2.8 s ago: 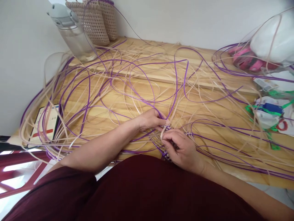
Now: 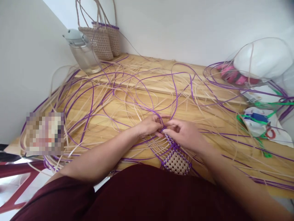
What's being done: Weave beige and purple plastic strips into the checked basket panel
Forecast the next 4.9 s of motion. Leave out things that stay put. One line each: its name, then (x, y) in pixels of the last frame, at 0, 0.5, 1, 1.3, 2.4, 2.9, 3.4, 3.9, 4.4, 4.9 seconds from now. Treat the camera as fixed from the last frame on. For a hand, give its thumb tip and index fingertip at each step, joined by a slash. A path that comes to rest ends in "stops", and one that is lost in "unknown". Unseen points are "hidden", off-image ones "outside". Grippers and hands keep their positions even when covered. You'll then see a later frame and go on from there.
beige plastic strip: (171, 126) (188, 120) (205, 115) hidden hidden hidden hidden hidden hidden hidden
purple plastic strip: (176, 98) (176, 98) (176, 98) (175, 100) (178, 103) (181, 117) (168, 138) (168, 125) (172, 122) (170, 124)
left hand: (165, 129)/(171, 118) (161, 123)/(166, 120) (171, 129)/(166, 129) (172, 132)/(166, 129) (169, 129)/(168, 127) (170, 130)/(166, 131) (171, 130)/(168, 133) (168, 133)/(165, 133) (170, 133)/(168, 132) (169, 134)/(167, 130)

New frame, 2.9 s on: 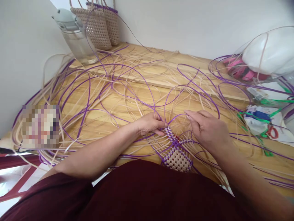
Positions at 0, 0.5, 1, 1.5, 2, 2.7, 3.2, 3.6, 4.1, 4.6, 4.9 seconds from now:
checked woven basket panel: (176, 155) (176, 162) (176, 156) (176, 155) (176, 156) (176, 155) (176, 156) stops
purple plastic strip: (185, 114) (170, 136) (170, 122) (175, 119) (172, 122) (173, 123) (172, 124) (170, 125) stops
left hand: (172, 127)/(167, 128) (173, 127)/(170, 130) (170, 130)/(167, 130) (171, 130)/(170, 129) (170, 131)/(169, 127) (170, 131)/(172, 121) (172, 130)/(172, 127) (171, 131)/(169, 130) (172, 131)/(166, 132) (168, 131)/(166, 130) (168, 129)/(167, 129)
right hand: (190, 119)/(185, 113) (165, 131)/(166, 119) (180, 117)/(166, 115) (180, 118)/(182, 123) (174, 113)/(169, 116) (180, 124)/(183, 129) (172, 130)/(172, 136) (170, 136)/(173, 142) (169, 133)/(173, 139) (168, 135)/(171, 140) (168, 135)/(171, 140)

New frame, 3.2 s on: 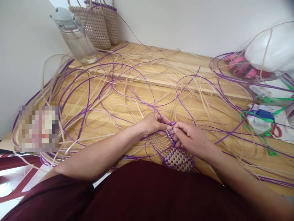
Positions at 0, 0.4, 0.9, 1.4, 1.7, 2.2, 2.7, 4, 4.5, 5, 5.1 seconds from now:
purple plastic strip: (173, 124) (170, 125) (170, 125) (169, 127) (170, 126) (170, 127) (171, 123) hidden (188, 104) (180, 137) (180, 134)
left hand: (173, 130)/(173, 126) (173, 131)/(170, 130) (173, 131)/(167, 132) (169, 131)/(167, 130) (169, 128)/(168, 129) (169, 130)/(166, 131) (173, 128)/(168, 130) (169, 130)/(167, 127) stops
right hand: (174, 129)/(174, 135) (171, 136)/(175, 142) (170, 132)/(174, 139) (169, 135)/(172, 140) (170, 135)/(173, 139) (170, 138)/(173, 142) (174, 139)/(172, 131) unknown

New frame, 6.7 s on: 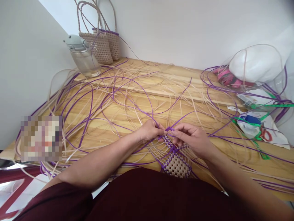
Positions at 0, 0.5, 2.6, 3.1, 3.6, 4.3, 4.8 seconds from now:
purple plastic strip: (175, 126) (180, 118) (164, 113) (154, 100) (163, 105) (177, 114) (178, 122)
left hand: (167, 133)/(166, 135) (167, 134)/(164, 134) (168, 134)/(166, 136) (168, 134)/(166, 135) (168, 134)/(167, 134) (170, 134)/(166, 130) (171, 131)/(167, 127)
right hand: (172, 133)/(172, 135) (167, 129)/(166, 129) (164, 123)/(167, 126) (179, 92)/(180, 99) unknown

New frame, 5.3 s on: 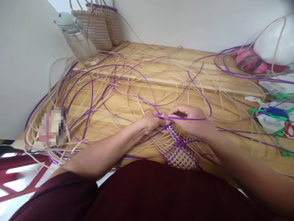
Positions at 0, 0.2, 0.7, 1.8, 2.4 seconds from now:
checked woven basket panel: (181, 155) (179, 158) (173, 161) (175, 157) (175, 161)
purple plastic strip: (184, 118) (184, 124) (178, 129) (174, 132) (168, 132)
left hand: (173, 124)/(168, 121) (172, 124)/(167, 121) (171, 122)/(168, 121) (177, 123)/(173, 126) (176, 125)/(171, 128)
right hand: (169, 117)/(170, 119) (170, 132)/(168, 130) (165, 143)/(165, 145) (170, 141)/(168, 141) (163, 142)/(165, 147)

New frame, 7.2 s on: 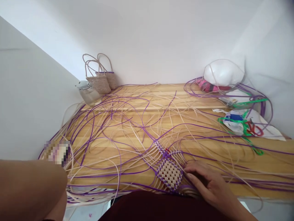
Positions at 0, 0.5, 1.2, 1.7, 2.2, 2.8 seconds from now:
checked woven basket panel: (169, 173) (169, 167) (171, 175) (165, 161) (162, 156) (160, 159)
right hand: (188, 173)/(184, 171) (187, 171)/(183, 170) (193, 188)/(188, 184) (175, 196)/(171, 175) (169, 189)/(163, 167) (164, 185)/(160, 175)

